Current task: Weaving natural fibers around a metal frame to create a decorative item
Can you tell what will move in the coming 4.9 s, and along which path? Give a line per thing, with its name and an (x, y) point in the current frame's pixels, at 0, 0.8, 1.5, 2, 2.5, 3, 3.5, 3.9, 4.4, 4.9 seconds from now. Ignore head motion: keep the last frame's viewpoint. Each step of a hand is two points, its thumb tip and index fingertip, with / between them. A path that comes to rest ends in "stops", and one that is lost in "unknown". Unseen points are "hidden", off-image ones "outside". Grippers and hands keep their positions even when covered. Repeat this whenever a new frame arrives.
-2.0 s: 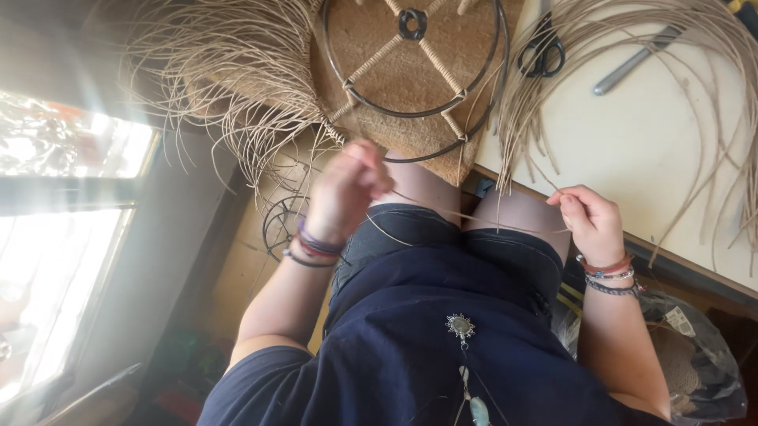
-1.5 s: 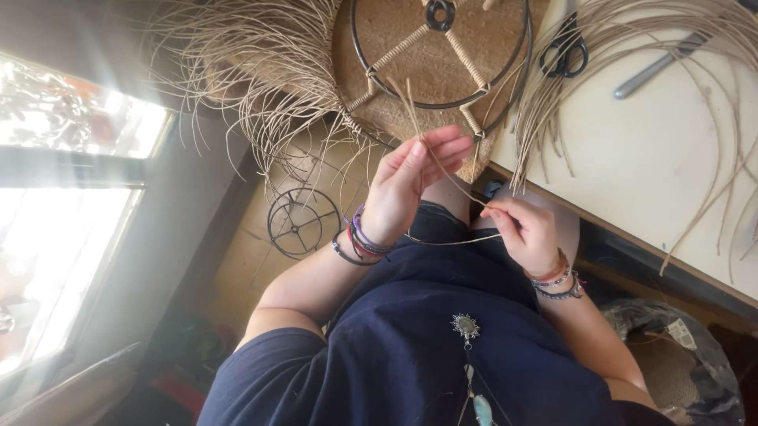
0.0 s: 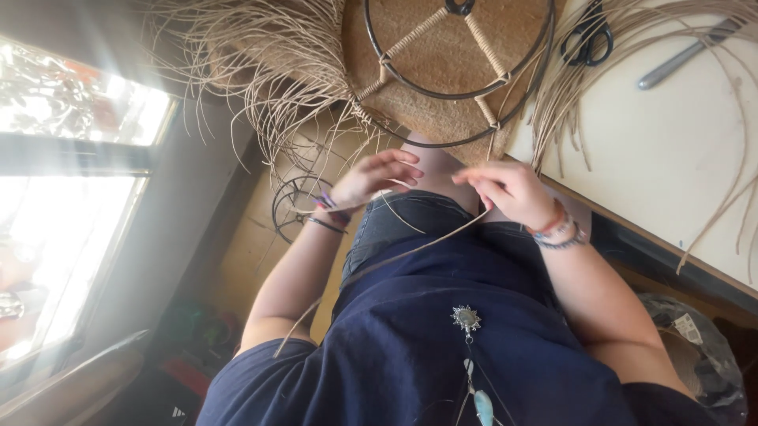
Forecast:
tan fiber strand: (483, 213) (448, 171) (457, 163) (448, 163) (439, 155) (434, 157) (415, 169) (377, 172) (384, 172) hidden
left hand: (399, 169)/(417, 159) (451, 213)/(464, 200) (442, 155)/(432, 105) (435, 203)/(425, 187) (385, 82)/(397, 121) (363, 79)/(387, 111) (367, 155)/(382, 190) (370, 150)/(359, 173) (379, 157)/(379, 150) (462, 188)/(468, 192)
right hand: (473, 178)/(456, 179) (456, 183)/(441, 170) (458, 168)/(450, 164) (452, 169)/(439, 166) (449, 164)/(446, 169) (439, 176)/(435, 186) (431, 160)/(425, 138) (399, 148)/(427, 149) (506, 146)/(497, 134) (661, 83)/(654, 71)

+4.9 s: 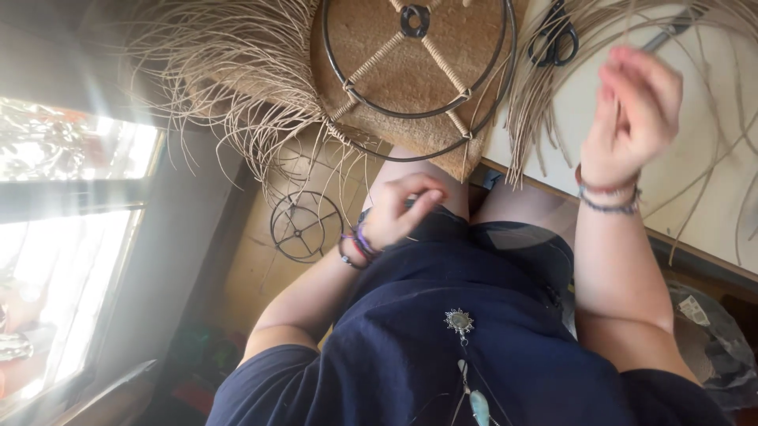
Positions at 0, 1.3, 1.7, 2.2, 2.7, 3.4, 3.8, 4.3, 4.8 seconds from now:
tan fiber strand: (628, 57) (465, 215) (479, 190) (449, 190) (443, 213) (448, 163) (433, 170) (435, 165) (427, 169)
left hand: (438, 194)/(445, 197) (429, 164)/(461, 152) (359, 120)/(386, 126) (352, 111)/(370, 117) (331, 159)/(371, 169) (390, 170)/(393, 171) (437, 201)/(446, 191) (432, 159)/(420, 115) (415, 216)/(410, 199)
right hand: (614, 77)/(605, 66) (479, 216)/(466, 224) (505, 200)/(484, 206) (478, 219)/(480, 228) (474, 207)/(461, 208) (433, 174)/(449, 144) (442, 198)/(438, 199) (434, 176)/(428, 174) (434, 176)/(422, 175)

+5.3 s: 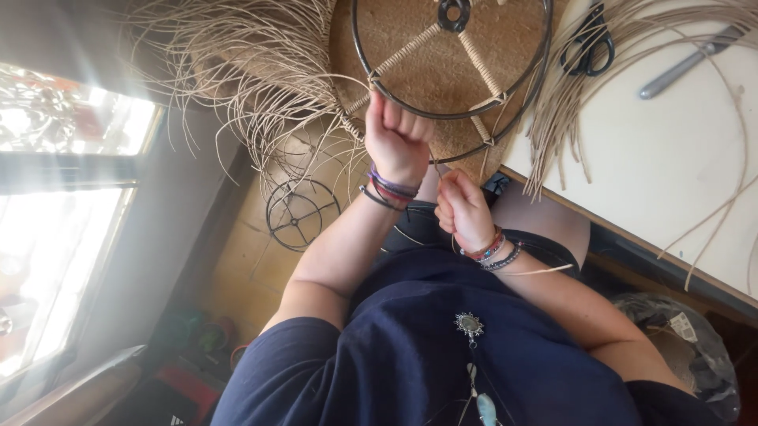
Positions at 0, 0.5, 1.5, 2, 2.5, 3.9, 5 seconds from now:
tan fiber strand: (437, 170) (436, 170) (414, 176) (361, 173) (377, 208) hidden hidden
tan fiber strand: hidden hidden hidden hidden hidden (691, 211) (507, 227)
left hand: (374, 90)/(388, 131) (366, 99)/(388, 138) (415, 208)/(392, 224) (355, 152)/(343, 170) (397, 189)/(383, 178) (513, 155)/(550, 151) (478, 169)/(510, 162)
right hand: (446, 180)/(443, 188) (441, 190)/(438, 200) (424, 169)/(426, 150) (407, 167)/(432, 164) (614, 104)/(604, 95) (622, 186)/(598, 195) (515, 234)/(506, 231)

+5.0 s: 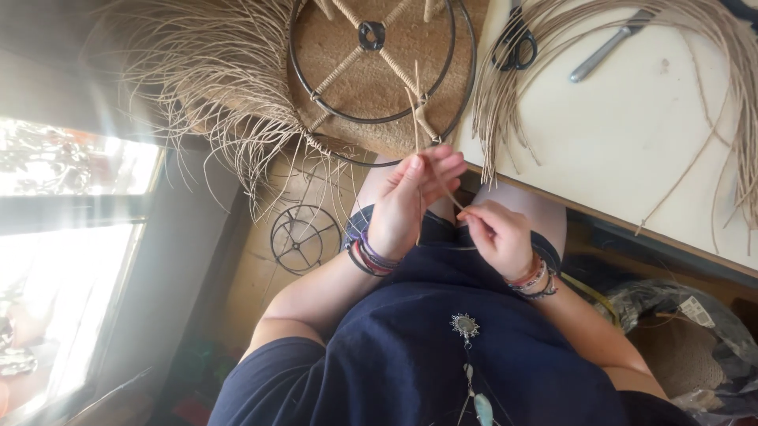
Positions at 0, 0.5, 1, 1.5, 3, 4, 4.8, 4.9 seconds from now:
tan fiber strand: (457, 208) (459, 209) (410, 177) (403, 208) (416, 174) (402, 172) (382, 185) (382, 184)
left hand: (419, 158)/(447, 149) (424, 151)/(450, 161) (322, 96)/(333, 97) (278, 140)/(295, 110) (400, 168)/(385, 125) (330, 108)/(349, 138) (346, 180)/(365, 212) (361, 183)/(366, 214)
right hand: (468, 215)/(461, 214) (468, 212)/(461, 213) (455, 226)/(454, 238) (451, 213)/(448, 222) (425, 176)/(415, 178) (415, 190)/(415, 195) (408, 172)/(394, 159) (394, 166)/(378, 156)

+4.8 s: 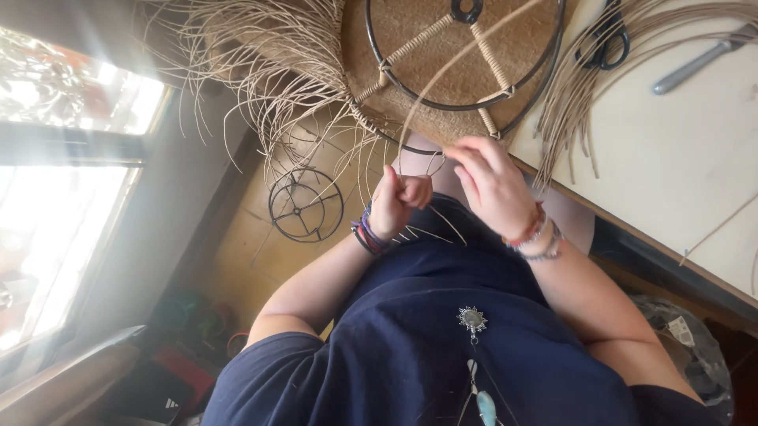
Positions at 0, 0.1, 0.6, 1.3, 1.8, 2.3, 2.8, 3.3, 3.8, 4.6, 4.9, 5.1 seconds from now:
tan fiber strand: (424, 175) (426, 175) (374, 175) hidden hidden hidden hidden hidden hidden hidden hidden hidden
tan fiber strand: hidden hidden hidden hidden (705, 79) (590, 252) (641, 263) (529, 210) (519, 203) (456, 175) (442, 205) (438, 167)
left hand: (387, 164)/(400, 201) (404, 171)/(400, 204) (370, 148)/(360, 161) (474, 194)/(468, 195) (537, 178)/(555, 178) (540, 132)/(554, 142) (509, 136)/(523, 133) (501, 153)/(527, 154) (501, 156)/(529, 176) (360, 80)/(374, 88) (370, 150)/(402, 154) (420, 174)/(418, 128)
right hand: (457, 167)/(444, 150) (439, 156)/(424, 142) (407, 154)/(437, 153) (604, 101)/(599, 103) (714, 109)/(696, 97) (633, 204)/(621, 209) (686, 201)/(666, 204) (533, 206)/(515, 221) (529, 201)/(506, 214) (495, 219)/(493, 229) (493, 206)/(481, 208) (451, 167)/(438, 161)

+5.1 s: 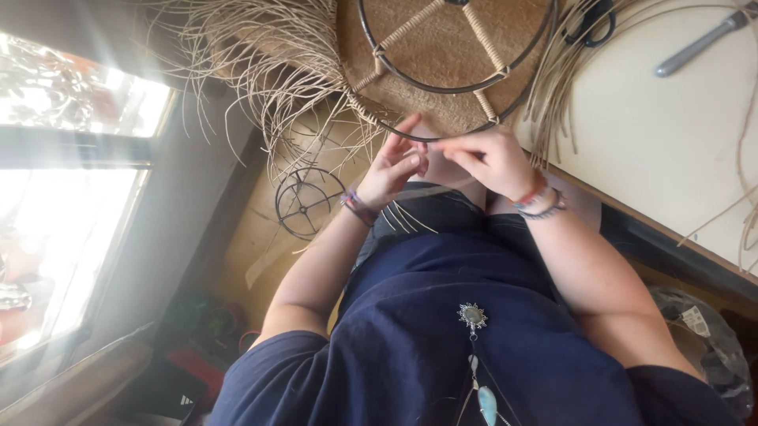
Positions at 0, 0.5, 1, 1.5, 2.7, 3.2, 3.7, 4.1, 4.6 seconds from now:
tan fiber strand: (436, 151) (469, 153) (476, 142) (465, 155) (446, 149) (426, 168) (387, 198) (374, 189) (382, 185)
left hand: (419, 161)/(415, 116) (430, 209)/(450, 202) (471, 124)/(464, 122) (415, 170)/(404, 150) (377, 67)/(393, 100) (393, 152)/(400, 186) (388, 169)/(372, 185) (371, 147)/(359, 161) (392, 155)/(394, 147)
right hand: (448, 151)/(435, 146) (471, 171)/(461, 164) (471, 153)/(476, 133) (469, 164)/(457, 163) (454, 166)/(453, 174) (448, 181)/(449, 176) (416, 149)/(432, 137) (409, 141)/(434, 139) (430, 138)/(418, 132)

